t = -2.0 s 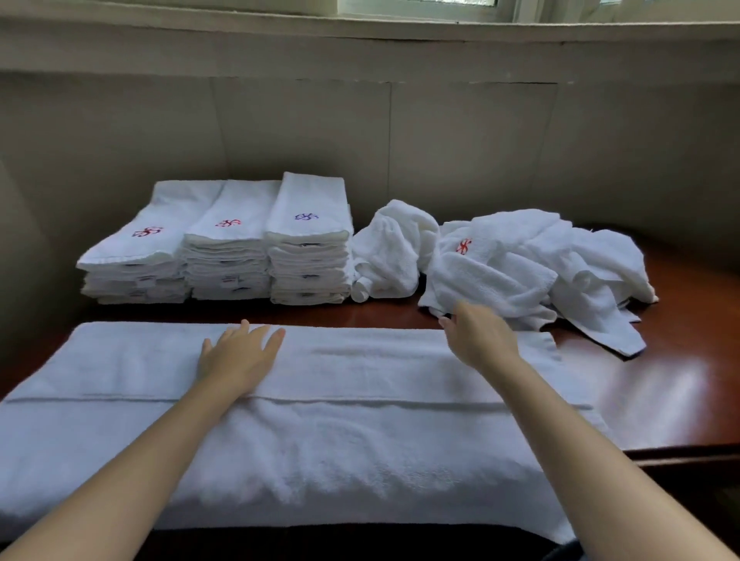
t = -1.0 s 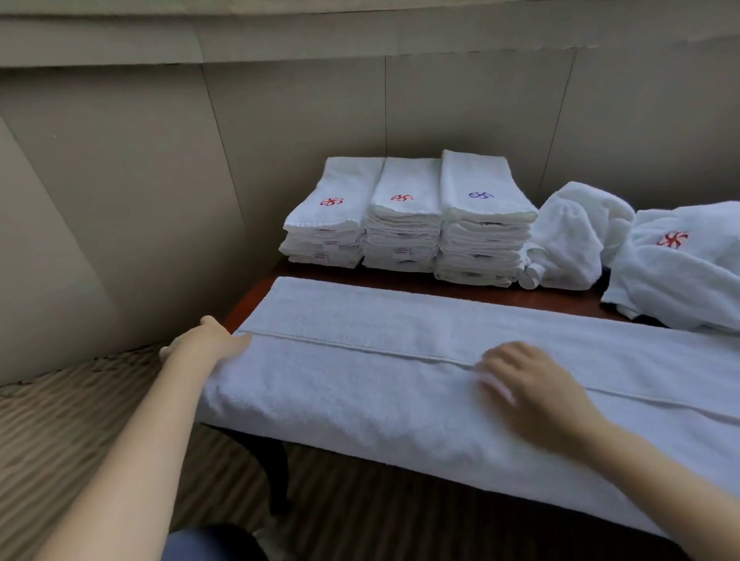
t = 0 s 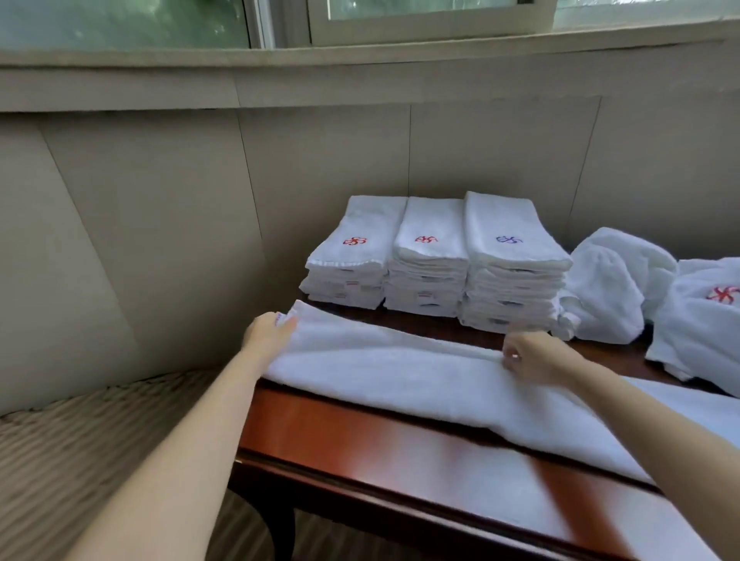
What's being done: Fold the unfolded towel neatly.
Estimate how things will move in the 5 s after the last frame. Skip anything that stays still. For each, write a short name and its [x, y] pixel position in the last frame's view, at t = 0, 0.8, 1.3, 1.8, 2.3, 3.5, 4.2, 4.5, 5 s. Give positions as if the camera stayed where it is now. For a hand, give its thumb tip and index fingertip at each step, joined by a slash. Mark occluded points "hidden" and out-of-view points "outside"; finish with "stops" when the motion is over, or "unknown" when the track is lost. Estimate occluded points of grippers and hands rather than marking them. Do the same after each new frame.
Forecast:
white towel with red flower logo: [486, 391] [508, 403] [553, 433] [532, 416] [537, 417] [624, 449] [716, 427] [738, 419] [718, 460]
left hand: [292, 317]/[280, 332] [484, 361]/[473, 347] [483, 366]/[487, 367] [480, 343]/[484, 354] [491, 351]/[494, 355] [512, 339]/[528, 306] [526, 379]/[541, 328] [542, 363]/[550, 348] [506, 388]/[537, 350]
right hand: [506, 353]/[511, 356] [710, 427]/[700, 426] outside outside [605, 403]/[600, 393] [638, 332]/[585, 352] outside outside outside

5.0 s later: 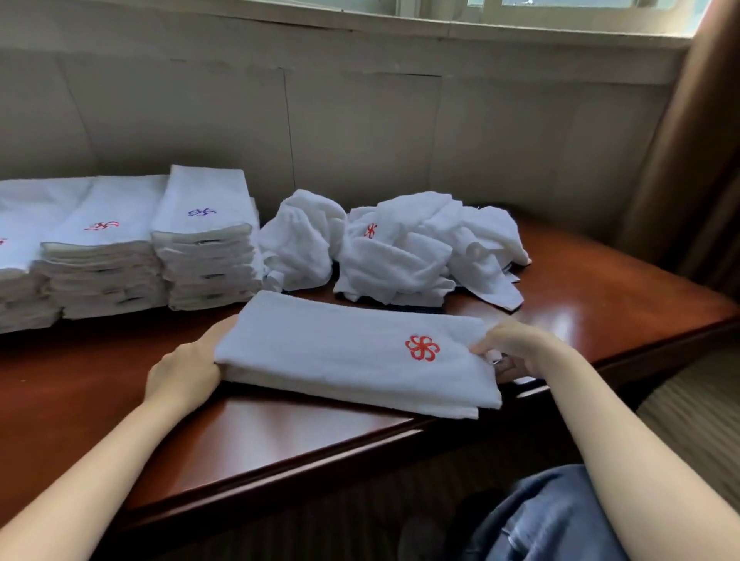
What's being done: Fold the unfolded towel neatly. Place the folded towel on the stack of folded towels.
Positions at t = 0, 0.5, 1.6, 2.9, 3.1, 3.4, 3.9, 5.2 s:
white towel with red flower logo: [358, 353] [336, 353] [329, 359] [78, 347] outside outside [11, 214] [4, 214]
left hand: [206, 361]/[234, 314] [201, 346]/[232, 325] [231, 343]/[188, 333] [16, 310]/[12, 213] outside outside outside [22, 255]/[50, 252]
right hand: [474, 355]/[469, 351] [450, 356]/[444, 354] [383, 329]/[391, 305] [131, 280]/[113, 214] [11, 182]/[5, 101] [40, 177]/[65, 162] [78, 182]/[53, 158] [89, 234]/[99, 234]

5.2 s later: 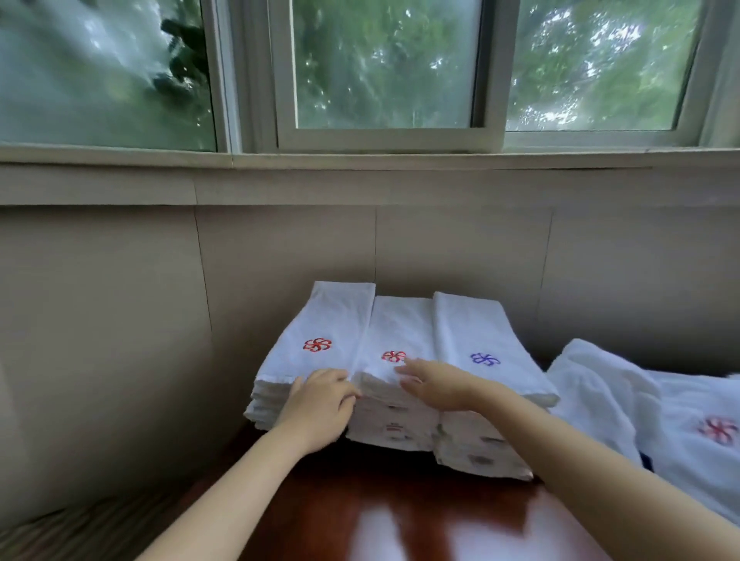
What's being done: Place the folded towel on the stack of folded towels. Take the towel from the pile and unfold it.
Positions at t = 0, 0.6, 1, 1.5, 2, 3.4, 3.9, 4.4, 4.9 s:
white towel with red flower logo: [705, 445] [705, 445] [725, 468] outside outside [480, 464] [544, 471] outside outside
left hand: [353, 388]/[366, 383] [653, 533]/[655, 516] outside/[728, 478] outside outside [256, 452]/[280, 432] [209, 243]/[234, 213] [391, 511]/[373, 454] outside/[369, 531]
right hand: [401, 375]/[398, 370] outside outside outside outside outside unknown

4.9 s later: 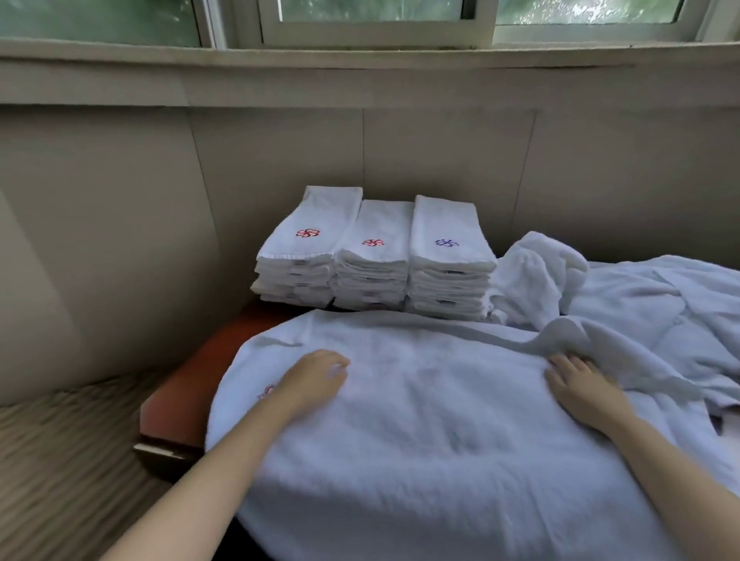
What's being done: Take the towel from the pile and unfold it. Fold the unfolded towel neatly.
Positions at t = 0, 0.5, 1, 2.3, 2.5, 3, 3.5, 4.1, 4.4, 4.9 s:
white towel with red flower logo: [451, 434] [456, 423] [438, 416] [473, 450] [476, 446] [438, 434] [442, 421] [465, 444] [457, 445] [448, 446]
left hand: [344, 368]/[345, 353] [258, 329]/[256, 346] [226, 350]/[227, 355] [413, 363]/[389, 344] [406, 367]/[386, 352] [306, 341]/[287, 326] [289, 294]/[284, 291] [241, 363]/[238, 354] [219, 364]/[227, 351] [440, 366]/[433, 365]
right hand: [552, 367]/[549, 358] [330, 389]/[326, 363] [335, 355]/[341, 338] outside outside [603, 379]/[608, 363] [616, 338]/[613, 325] [661, 376]/[643, 375] [632, 394]/[625, 387] [702, 413]/[704, 398]

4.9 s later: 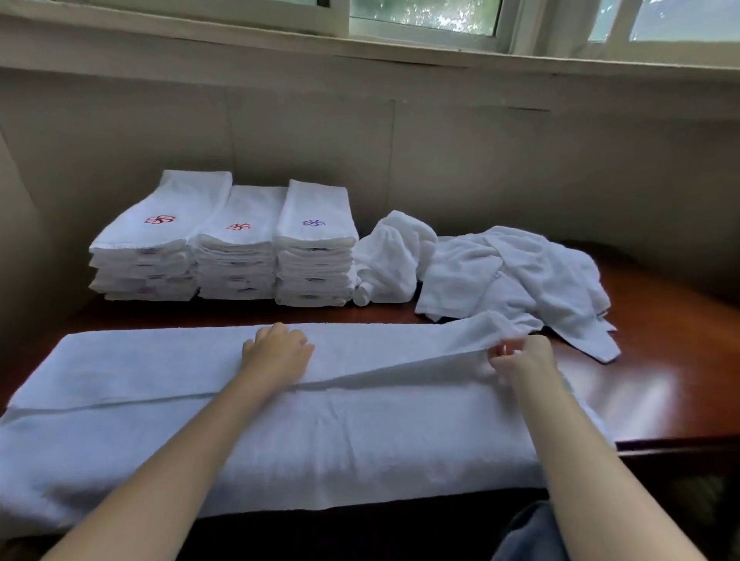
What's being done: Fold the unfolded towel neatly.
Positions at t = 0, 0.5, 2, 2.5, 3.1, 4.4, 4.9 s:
white towel with red flower logo: [318, 411] [357, 404] [323, 409] [328, 397] [332, 359] [319, 364] [337, 368]
left hand: [307, 338]/[304, 340] [421, 344]/[411, 326] [258, 382]/[252, 355] [94, 429]/[120, 397] [97, 326]/[94, 347] [370, 340]/[358, 332] [391, 367]/[392, 334]
right hand: [507, 341]/[508, 329] [529, 313]/[524, 317] [497, 332]/[493, 325] [386, 428]/[362, 397] [399, 333]/[416, 339] [452, 343]/[449, 345] [572, 392]/[565, 393]

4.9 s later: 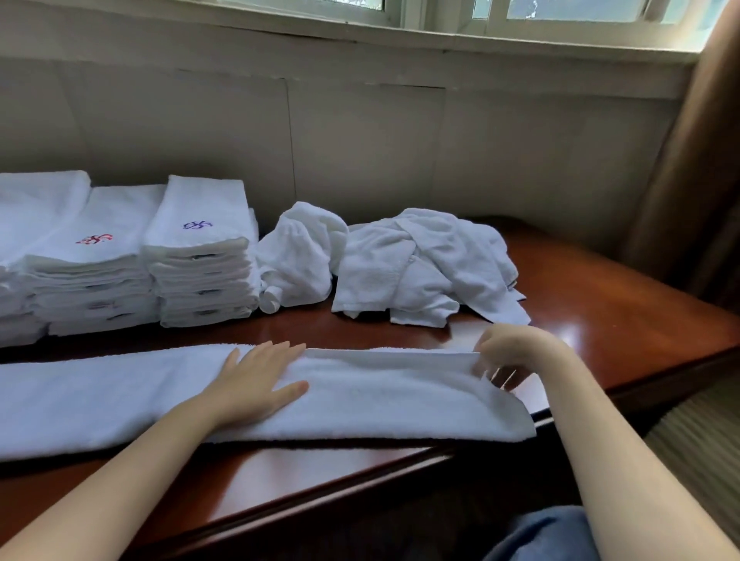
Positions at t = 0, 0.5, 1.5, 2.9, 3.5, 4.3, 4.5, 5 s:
white towel with red flower logo: [237, 396] [233, 401] [226, 424] [205, 427] [287, 386] [378, 386] [377, 391] [385, 389]
left hand: [303, 381]/[303, 342] [233, 360]/[232, 348] [128, 363]/[115, 375] outside [180, 334]/[189, 339] [282, 401]/[231, 349] [282, 401]/[242, 347] [308, 383]/[243, 350]
right hand: [489, 371]/[483, 374] [491, 347]/[497, 330] [193, 364]/[208, 363] [123, 332]/[116, 345] [331, 298]/[337, 308] [468, 316]/[466, 331] [477, 337]/[484, 349] [496, 336]/[488, 349]

